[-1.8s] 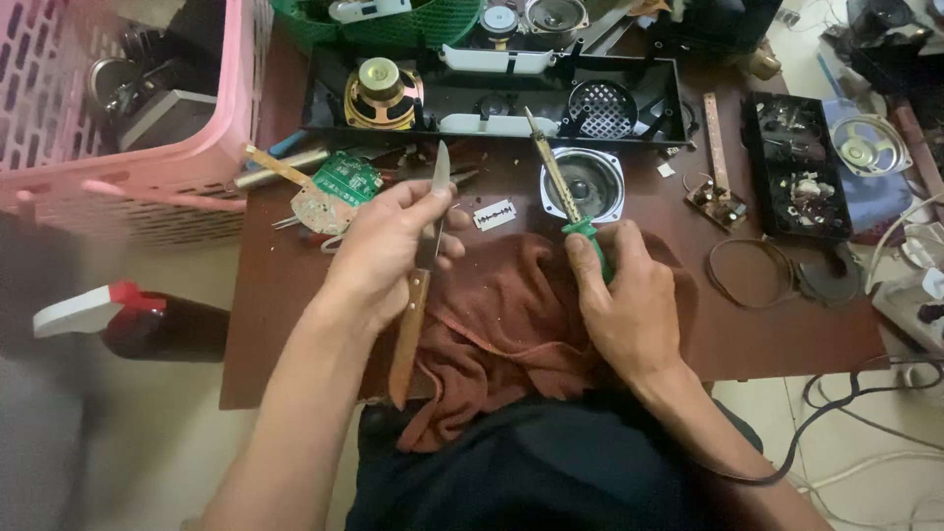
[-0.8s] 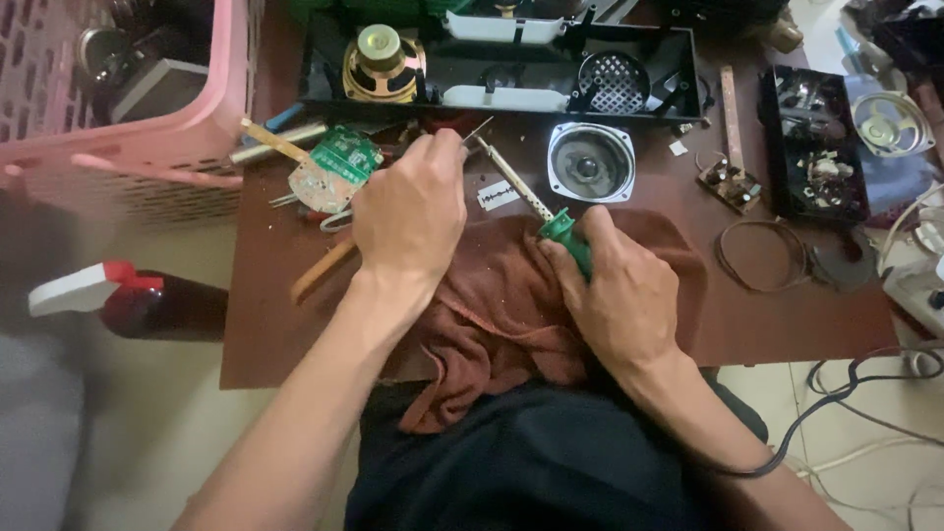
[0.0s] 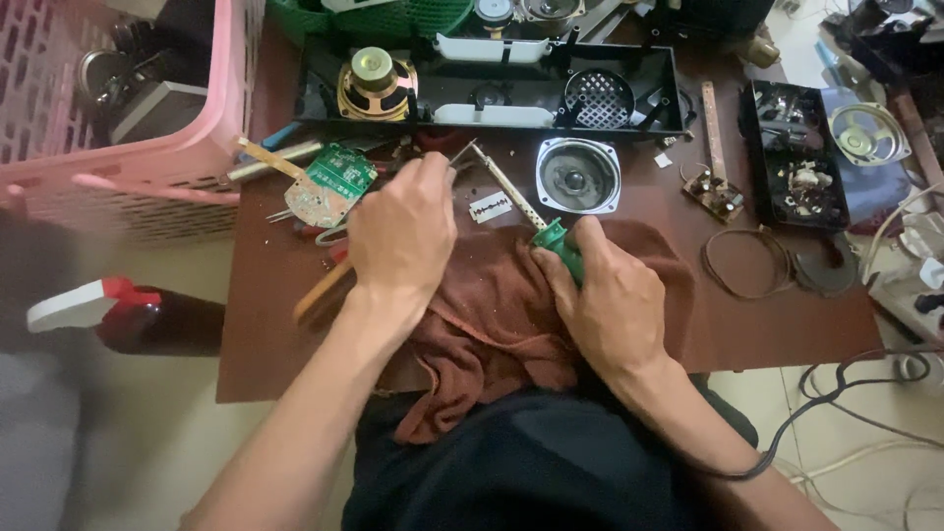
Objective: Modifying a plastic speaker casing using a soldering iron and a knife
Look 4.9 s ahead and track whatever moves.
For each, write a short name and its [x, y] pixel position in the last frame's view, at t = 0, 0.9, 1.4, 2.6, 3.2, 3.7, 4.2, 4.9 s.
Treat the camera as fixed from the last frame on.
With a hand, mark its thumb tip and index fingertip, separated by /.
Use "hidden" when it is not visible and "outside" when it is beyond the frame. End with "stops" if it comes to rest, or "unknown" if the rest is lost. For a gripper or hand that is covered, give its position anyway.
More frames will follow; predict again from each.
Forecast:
wooden-handled knife: [386, 232] [416, 188] [404, 200] [417, 196] [406, 212] [429, 201] [429, 200] [416, 201]
green soldering iron: [547, 232] [559, 216] [562, 216] [555, 220] stops
left hand: [450, 179]/[441, 185] [468, 147]/[473, 131] [461, 159]/[463, 138] [465, 161]/[463, 148] [450, 178]/[451, 170] [475, 164]/[472, 153] [482, 168]/[481, 162] [463, 160]/[464, 157]
right hand: [542, 257]/[574, 253] [567, 230]/[573, 251] [562, 234]/[579, 259] [541, 243]/[573, 264] [556, 245]/[577, 247] [555, 245]/[572, 250] [560, 240]/[568, 250] [565, 237]/[562, 253]

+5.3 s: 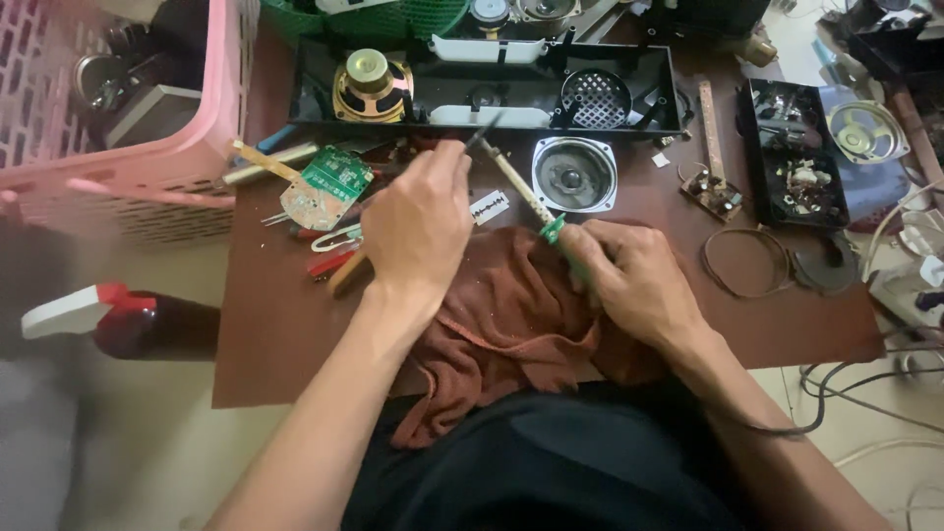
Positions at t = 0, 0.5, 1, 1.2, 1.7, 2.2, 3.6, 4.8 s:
wooden-handled knife: [413, 205] [407, 213] [424, 203] [420, 202] [413, 196] [390, 200] [353, 278] hidden
green soldering iron: [552, 227] [556, 222] [559, 216] [557, 217] [559, 221] [567, 215] [418, 129] [422, 146]
left hand: [465, 164]/[465, 158] [465, 167]/[465, 160] [480, 165]/[477, 158] [473, 164]/[469, 156] [460, 157]/[458, 151] [436, 157]/[432, 151] [453, 131]/[461, 113] [364, 123]/[401, 156]
right hand: [565, 233]/[571, 281] [552, 247]/[574, 281] [556, 235]/[574, 280] [557, 234]/[572, 282] [567, 230]/[580, 282] [574, 230]/[574, 279] [529, 289]/[506, 268] [664, 83]/[645, 100]

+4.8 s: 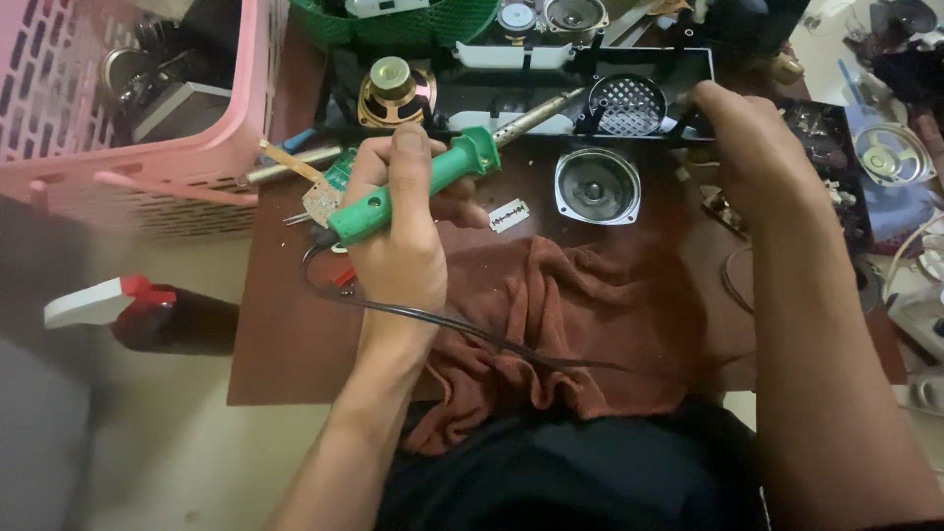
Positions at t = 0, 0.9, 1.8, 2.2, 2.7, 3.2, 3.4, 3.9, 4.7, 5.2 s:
green soldering iron: [460, 156] [457, 152] [457, 180] [448, 176] [449, 176] [414, 163] [392, 153] [399, 146] [285, 194] [372, 197]
black plastic speaker casing: [513, 93] [562, 74] [535, 94] [535, 94] [535, 94] [535, 94] [531, 89] [700, 64] [635, 142] [634, 145]
square silver-framed speaker driver: [597, 186] [597, 186] [597, 186] [598, 185] [667, 218] [708, 240] stops
left hand: [406, 132]/[437, 165] [364, 128]/[427, 159] [388, 157]/[433, 183] [376, 156]/[423, 183] [374, 158]/[418, 180] [333, 151]/[387, 170] [303, 146]/[367, 165] [302, 138]/[367, 157] [211, 208]/[265, 219] [308, 195]/[348, 209]
right hand: [696, 102]/[673, 117] [680, 127]/[727, 82] [741, 123]/[751, 131] [608, 229]/[637, 169] [714, 247]/[688, 236] [562, 106]/[564, 118] [554, 100]/[547, 102] outside [593, 183]/[625, 105] [633, 111]/[569, 156]

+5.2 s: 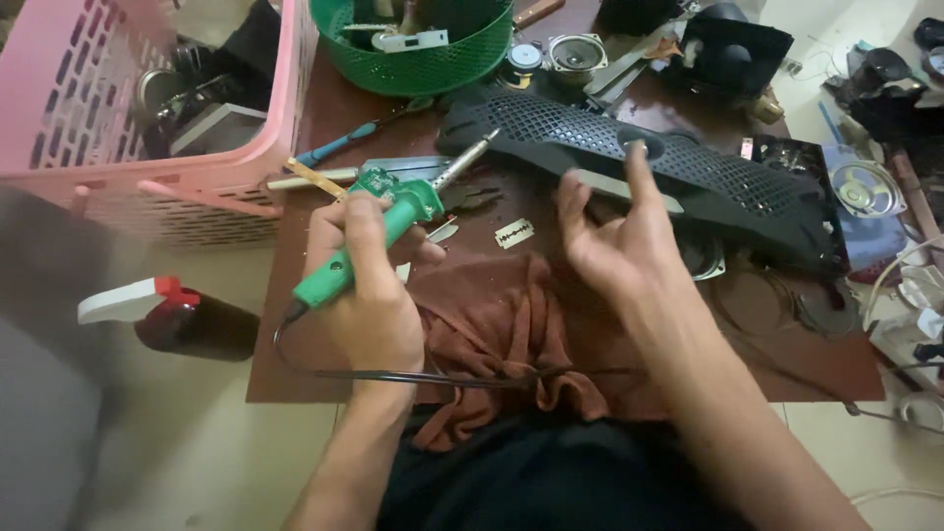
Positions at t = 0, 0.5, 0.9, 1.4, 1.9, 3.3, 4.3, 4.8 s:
green soldering iron: [409, 207] [414, 202] [402, 204] [417, 186] [427, 176] [440, 199] [424, 211] [429, 217]
black plastic speaker casing: [640, 170] [649, 149] [659, 165] [663, 169] [666, 172] [675, 161] [655, 141] [656, 143]
left hand: [355, 202]/[386, 217] [380, 194]/[399, 214] [365, 178]/[374, 226] [390, 155]/[396, 203] [402, 141]/[405, 190] [462, 170]/[444, 194] [405, 180]/[415, 216] [410, 182]/[417, 228]
right hand: [637, 142]/[578, 180] [647, 134]/[612, 155] [636, 169]/[617, 169] [647, 177]/[622, 179] [650, 179]/[622, 181] [654, 164]/[618, 165] [628, 154]/[619, 137] [629, 160]/[618, 134]

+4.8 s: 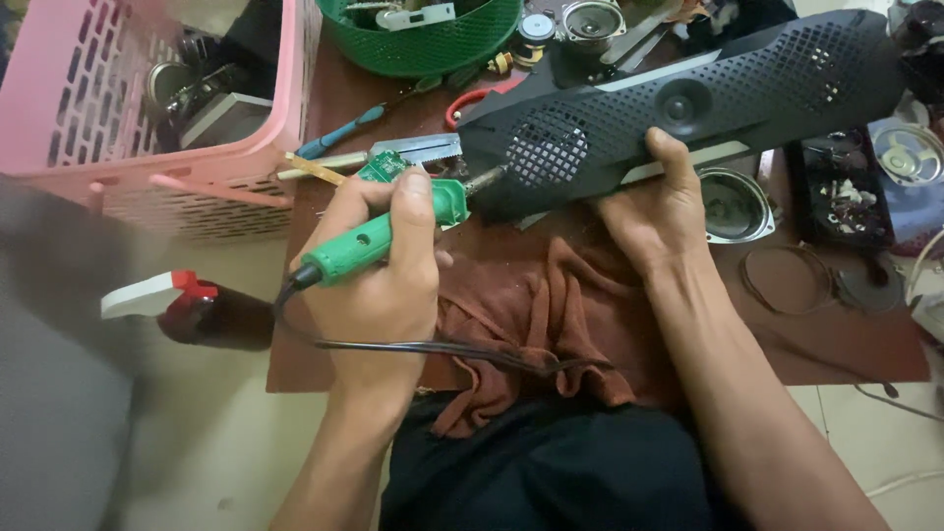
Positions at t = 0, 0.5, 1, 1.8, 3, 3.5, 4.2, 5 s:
green soldering iron: [431, 208] [458, 207] [456, 207] [462, 225] [468, 197] [458, 210] [476, 193] [480, 209]
black plastic speaker casing: [676, 117] [695, 119] [698, 121] [699, 117] stops
left hand: [408, 172]/[419, 220] [489, 173]/[462, 208] [474, 192]/[461, 211] [476, 209]/[473, 225] [496, 167]/[477, 197] [474, 171]/[462, 204] [501, 153]/[487, 190] [507, 173]/[487, 208]
right hand: [646, 136]/[632, 108] [652, 155]/[634, 109] [645, 168]/[633, 113] stops

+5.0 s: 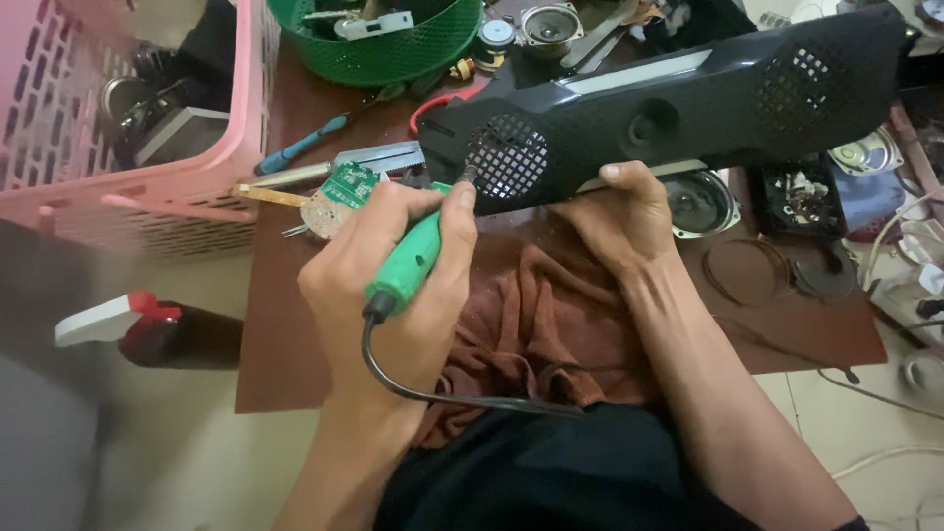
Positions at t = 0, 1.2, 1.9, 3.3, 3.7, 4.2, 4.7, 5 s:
left hand: [460, 187]/[442, 223] [449, 187]/[443, 217] [452, 199]/[445, 224] [465, 203]/[454, 224] [479, 200]/[459, 224] stops

